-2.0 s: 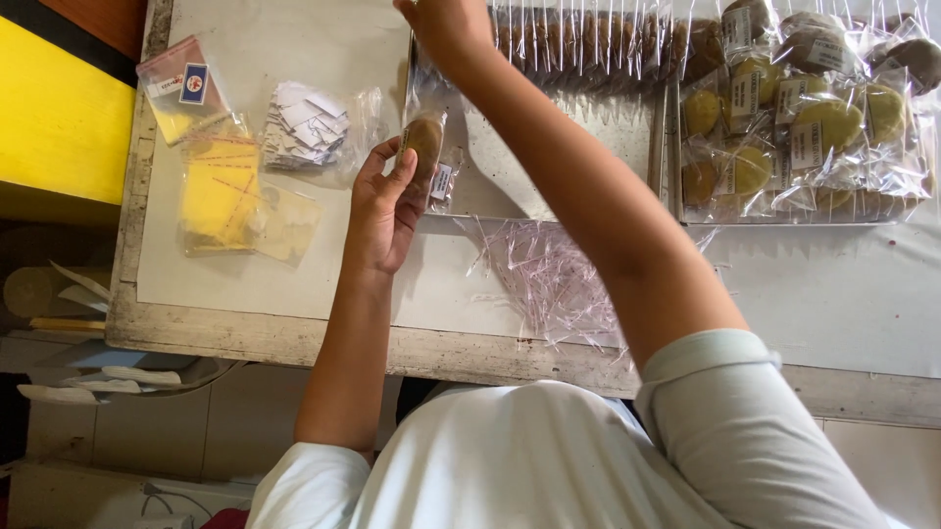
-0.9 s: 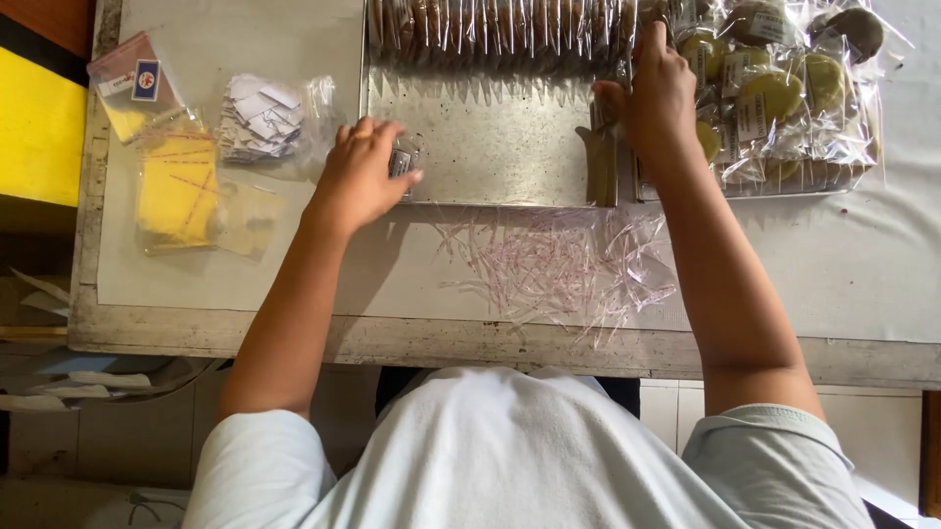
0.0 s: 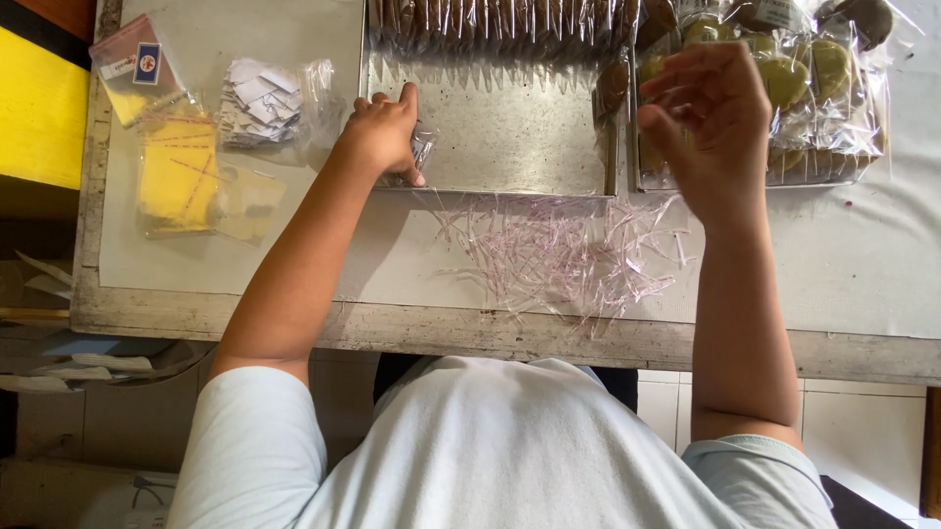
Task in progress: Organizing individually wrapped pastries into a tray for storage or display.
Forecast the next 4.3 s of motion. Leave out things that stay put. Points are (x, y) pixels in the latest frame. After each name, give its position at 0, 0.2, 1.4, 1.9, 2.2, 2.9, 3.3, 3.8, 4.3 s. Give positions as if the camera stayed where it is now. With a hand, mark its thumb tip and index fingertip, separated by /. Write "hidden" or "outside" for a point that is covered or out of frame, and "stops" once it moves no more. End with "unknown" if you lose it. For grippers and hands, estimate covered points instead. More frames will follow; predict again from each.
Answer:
left hand: (425, 184)/(407, 94) (440, 182)/(415, 86) (650, 240)/(650, 231) (534, 228)/(554, 210) (527, 220)/(534, 208) (449, 179)/(456, 158) (528, 203)/(546, 178) (574, 220)/(585, 212) (457, 171)/(481, 129)
right hand: (639, 116)/(674, 77) (777, 43)/(711, 52) (878, 79)/(836, 67) (813, 125)/(794, 126) (567, 217)/(564, 205) (572, 213)/(560, 216) (613, 207)/(600, 204) (677, 201)/(692, 183) (702, 198)/(722, 176)

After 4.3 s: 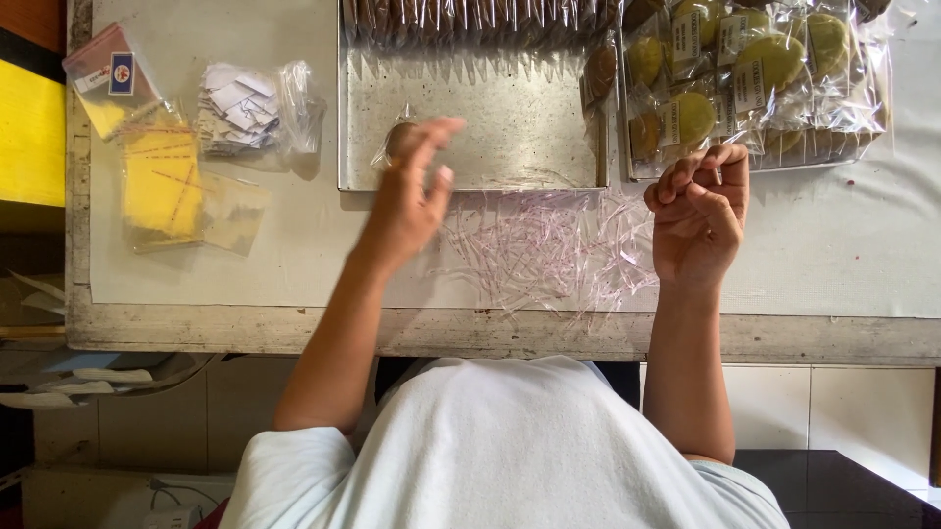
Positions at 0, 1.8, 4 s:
wrapped brown pastry with label: (401, 141) (578, 82) (584, 72)
left hand: (438, 172)/(459, 127) (572, 104)/(558, 66) (580, 78)/(562, 43)
right hand: (692, 188)/(712, 163) outside unknown

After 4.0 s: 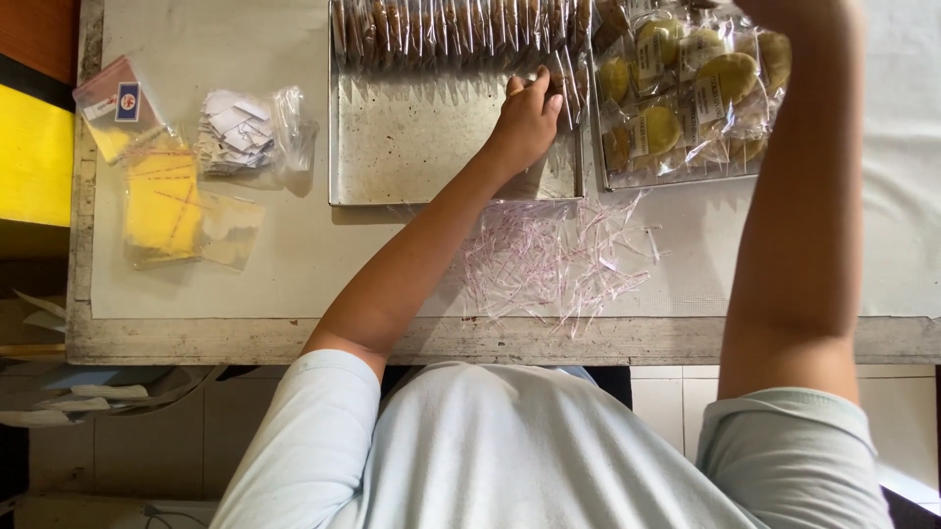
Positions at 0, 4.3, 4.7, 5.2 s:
wrapped brown pastry: hidden (577, 13) (514, 97) (516, 99)
left hand: (561, 97)/(543, 66) (495, 59)/(498, 61) (482, 64)/(501, 70) (531, 70)/(503, 70)

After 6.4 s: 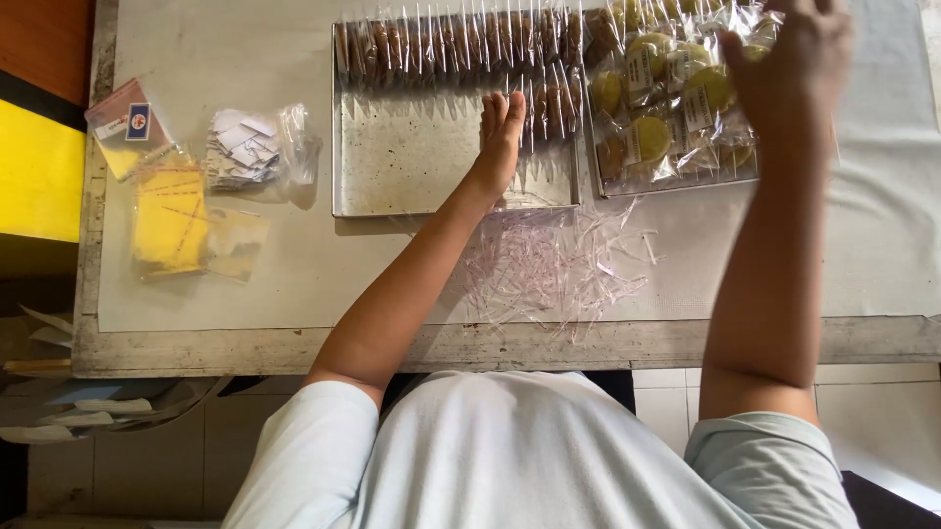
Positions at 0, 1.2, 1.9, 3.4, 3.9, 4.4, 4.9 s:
wrapped green pastry: (756, 62) (478, 149) (430, 172) stops
wrapped green pastry: (709, 91) (755, 74) (786, 48) (398, 161) (382, 160) stops
bunch of wrapped brown pastries: hidden hidden hidden (779, 115) (822, 90) (826, 138) (777, 168)
left hand: (512, 94)/(493, 91) (482, 149)/(482, 139) (529, 130)/(530, 96) (390, 152)/(373, 117) (444, 141)/(443, 105) (570, 202)/(597, 186) (674, 182)/(736, 125)
right hand: (708, 49)/(753, 23) (759, 71)/(817, 38) (759, 86)/(775, 54) (757, 105)/(815, 70) (809, 86)/(830, 75) (806, 115)/(843, 93) (764, 145)/(787, 129)

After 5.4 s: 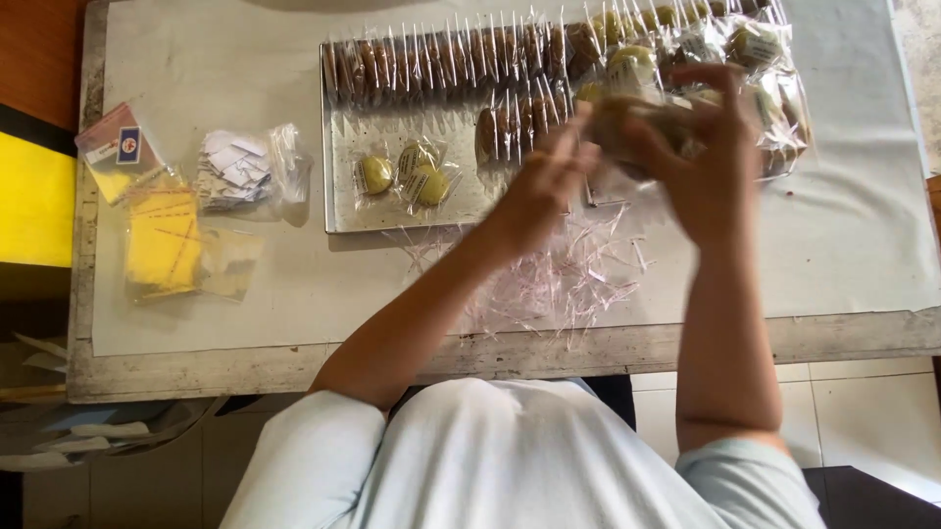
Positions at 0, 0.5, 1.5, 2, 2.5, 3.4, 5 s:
wrapped green pastry: (373, 175) (373, 175) (373, 175) (373, 175) (351, 172) (360, 179) (360, 179)
wrapped green pastry: (416, 162) (416, 162) (416, 162) (412, 159) (386, 156) (393, 162) (393, 162)
bunch of wrapped brown pastries: (635, 132) (482, 130) (489, 129) (485, 120) stops
wrapped brown pastry: (697, 49) (697, 49) (691, 65) (718, 27) (454, 110) (472, 115) hidden
left hand: (590, 145)/(586, 106) (446, 104)/(458, 107) (470, 106)/(459, 104) (455, 181)/(441, 126) (423, 168)/(409, 143) (492, 120)/(449, 100) (499, 123)/(509, 79)
right hand: (627, 126)/(669, 86) (486, 92)/(494, 65) (677, 79)/(722, 49) (696, 36)/(707, 22) (450, 132)/(442, 95) (523, 116)/(514, 109) (743, 49)/(762, 21)

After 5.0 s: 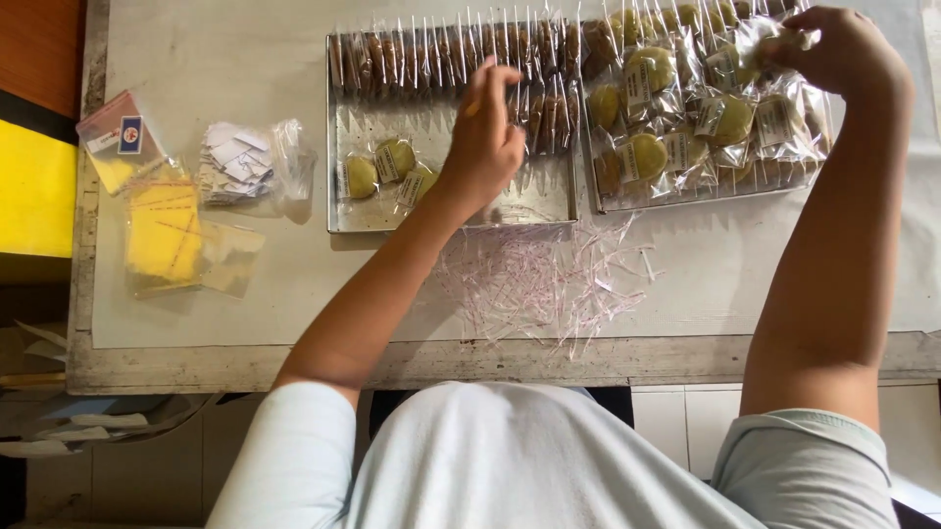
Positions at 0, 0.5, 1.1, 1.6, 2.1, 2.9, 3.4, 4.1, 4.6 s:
wrapped green pastry: (779, 51) (784, 77) (733, 69) (733, 69) (733, 69) (733, 69) (733, 69) (739, 66) (743, 64)
wrapped brown pastry: (597, 46) (610, 54) (610, 43) (470, 96) (443, 121) stops
wrapped brown pastry: hidden hidden (820, 140) (817, 121) (522, 100) (463, 122) stops
left hand: (507, 125)/(519, 80) (582, 37)/(618, 27) (571, 1)/(603, 19) (451, 70)/(464, 67) (433, 125)/(438, 120) (435, 136)/(440, 105) (409, 177)/(390, 141) (399, 192)/(397, 132) (453, 155)/(437, 85)
right hand: (764, 53)/(786, 24) (767, 88)/(792, 33) (822, 109)/(834, 121) (825, 99)/(864, 88) (535, 86)/(538, 67) (464, 109)/(460, 111) (420, 199)/(435, 181) (705, 88)/(717, 72) (727, 90)/(747, 71)

